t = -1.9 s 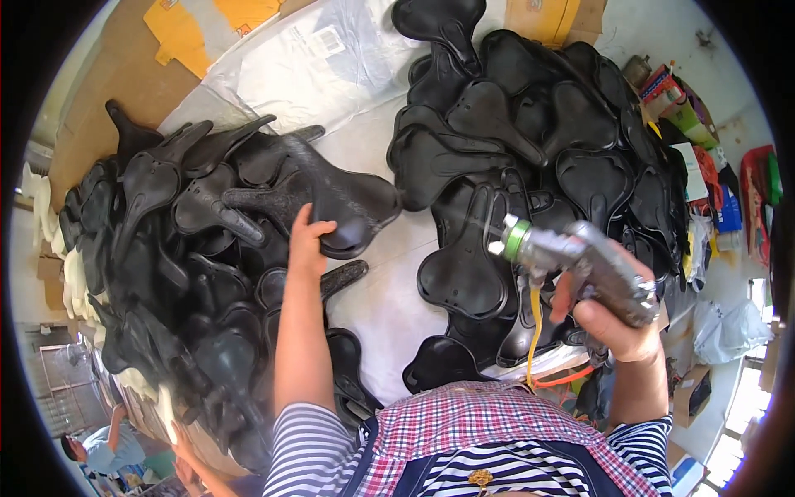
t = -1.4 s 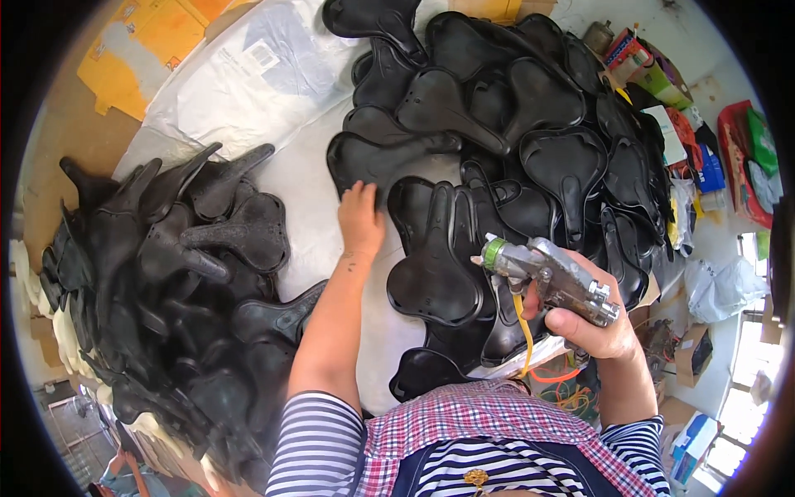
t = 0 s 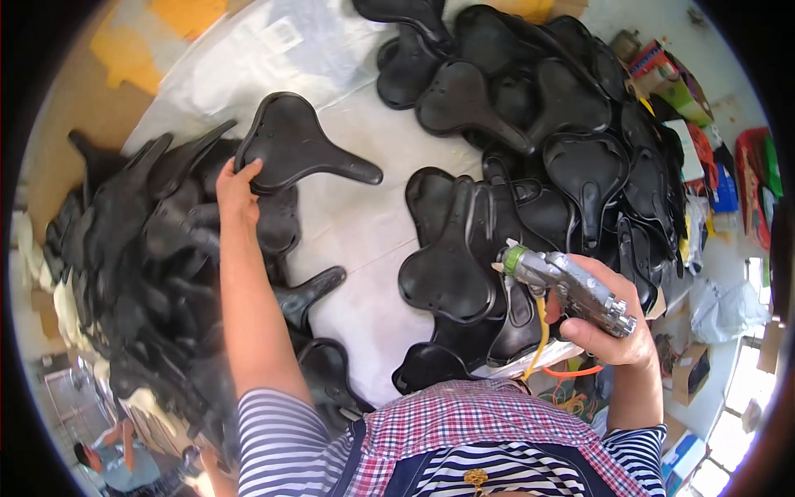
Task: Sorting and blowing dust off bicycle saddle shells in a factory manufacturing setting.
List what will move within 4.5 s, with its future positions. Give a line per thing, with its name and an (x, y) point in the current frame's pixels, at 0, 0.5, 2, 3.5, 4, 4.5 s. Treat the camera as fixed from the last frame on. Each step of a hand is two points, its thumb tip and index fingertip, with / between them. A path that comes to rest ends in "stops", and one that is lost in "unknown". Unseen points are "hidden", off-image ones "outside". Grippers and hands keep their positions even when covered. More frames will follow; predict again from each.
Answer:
metal spray gun with hoses: (569, 283) (568, 361) (586, 402) (558, 446) (564, 470) (609, 443)
black saddle shell: (296, 144) (233, 296) hidden hidden hidden hidden
black saddle shell: (450, 268) (450, 268) (356, 293) (280, 312) stops
black saddle shell: (430, 369) (430, 369) (430, 369) (382, 296) (370, 309) hidden
left hand: (264, 159)/(259, 149) (228, 223)/(225, 212) (328, 281)/(326, 269) (370, 293)/(361, 268) (340, 304)/(338, 290) (395, 247)/(389, 238)
right hand: (562, 328)/(558, 261) (565, 409)/(563, 339) (569, 442)/(578, 380) (541, 473)/(555, 434) (546, 493)/(557, 459) (594, 474)/(611, 425)

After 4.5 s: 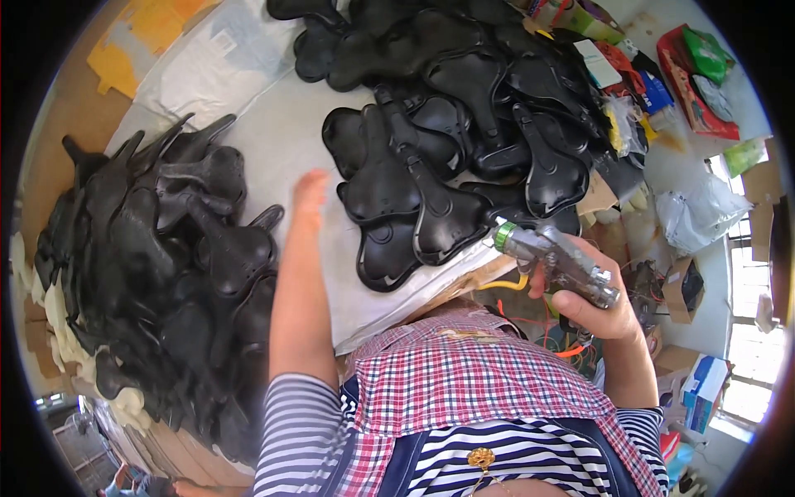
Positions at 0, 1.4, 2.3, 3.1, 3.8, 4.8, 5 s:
metal spray gun with hoses: (555, 255) (562, 209) (508, 225) (508, 206) (555, 197) (475, 194) (456, 206)
black saddle shell: (378, 184) (357, 198) (237, 204) (237, 204) (237, 204) hidden hidden
black saddle shell: (445, 217) (445, 217) (445, 217) (322, 210) hidden hidden hidden
black saddle shell: (429, 147) (429, 147) (429, 147) (429, 147) (429, 147) (276, 228) (280, 225)
black saddle shell: (345, 137) (345, 137) (345, 137) (345, 137) (356, 138) (290, 163) (290, 163)
left hand: (323, 176)/(320, 174) (346, 192)/(342, 189) (330, 200)/(331, 185) (309, 214)/(310, 206) (380, 178)/(369, 172) (272, 256)/(274, 256) (280, 255)/(279, 260)
right hand: (557, 301)/(547, 236) (561, 245)/(552, 194) (515, 266)/(504, 207) (512, 258)/(494, 193) (553, 233)/(541, 184) (482, 237)/(459, 185) (467, 239)/(443, 196)

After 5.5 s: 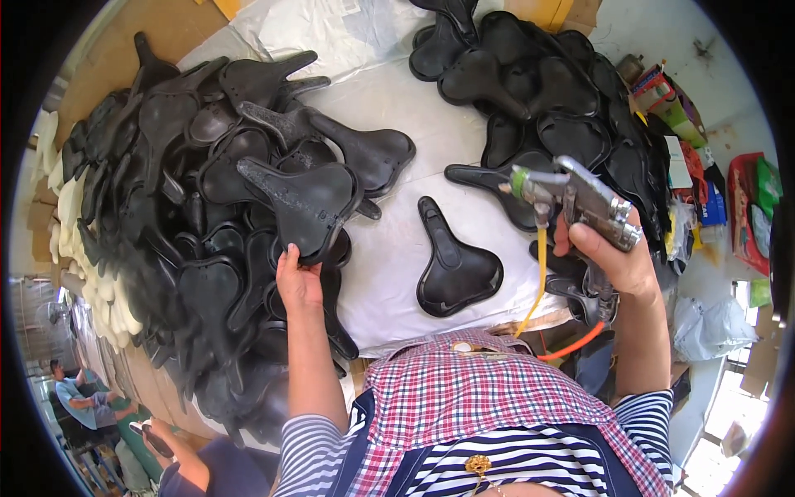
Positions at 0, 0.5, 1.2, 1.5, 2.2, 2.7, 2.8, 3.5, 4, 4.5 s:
metal spray gun with hoses: (578, 199) (576, 233) (575, 277) (586, 311) (598, 343) (611, 344) (619, 330) (607, 329) (589, 319) (571, 332)
black saddle shell: (457, 268) (457, 268) (457, 268) (427, 255) (454, 204) (452, 198) (440, 194) hidden hidden hidden
black saddle shell: (519, 189) (519, 189) (519, 189) (519, 189) (519, 189) (519, 189) (519, 189) (521, 190) (417, 237) (425, 258)
left hand: (294, 244)/(296, 238) (363, 174)/(363, 179) (370, 247)/(363, 247) (411, 249)/(401, 255) (433, 231)/(425, 243) (432, 229)/(430, 237) (409, 215)/(407, 216) (508, 178)/(497, 144) (380, 218)/(364, 202) (381, 175)/(373, 179)
right hand: (571, 234)/(560, 190) (578, 264)/(566, 224) (566, 311)/(567, 260) (578, 342)/(584, 295) (584, 369)/(594, 326) (600, 368)/(607, 327) (607, 357)/(614, 316) (596, 352)/(604, 314) (581, 350)/(587, 305) (557, 362)/(567, 316)

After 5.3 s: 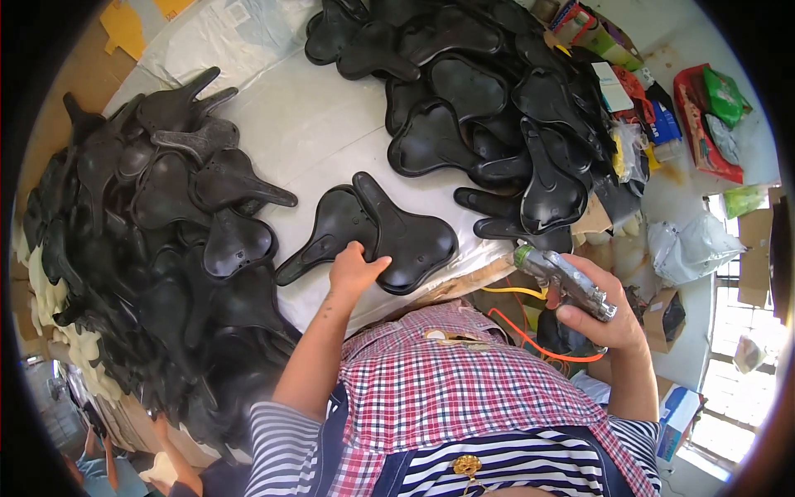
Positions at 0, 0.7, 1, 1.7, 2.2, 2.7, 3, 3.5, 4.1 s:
metal spray gun with hoses: (565, 277) (562, 281) (548, 277) (555, 314) (559, 301) (451, 228) (375, 197) stops
black saddle shell: (339, 224) (339, 224) (339, 224) (339, 224) (347, 202) hidden hidden hidden hidden
black saddle shell: (407, 241) (382, 241) (242, 264) (325, 256) hidden hidden hidden hidden hidden
bunch of black saddle shells: (547, 193) (547, 193) (547, 193) (547, 193) (547, 193) (547, 193) (547, 193) (533, 187) (470, 63)
left hand: (383, 258)/(361, 254) (363, 256)/(351, 243) (244, 300)/(228, 290) (314, 277)/(310, 263) (344, 213)/(335, 204) (90, 264)/(90, 262) (288, 227)/(277, 214) (482, 235)/(476, 191) (329, 89)/(337, 57)
right hand: (559, 316)/(554, 259) (552, 346)/(546, 282) (532, 330)/(527, 278) (539, 370)/(538, 309) (540, 384)/(546, 300) (452, 265)/(465, 217) (458, 181)/(483, 145) (577, 196)/(578, 190) (475, 72)/(492, 49)

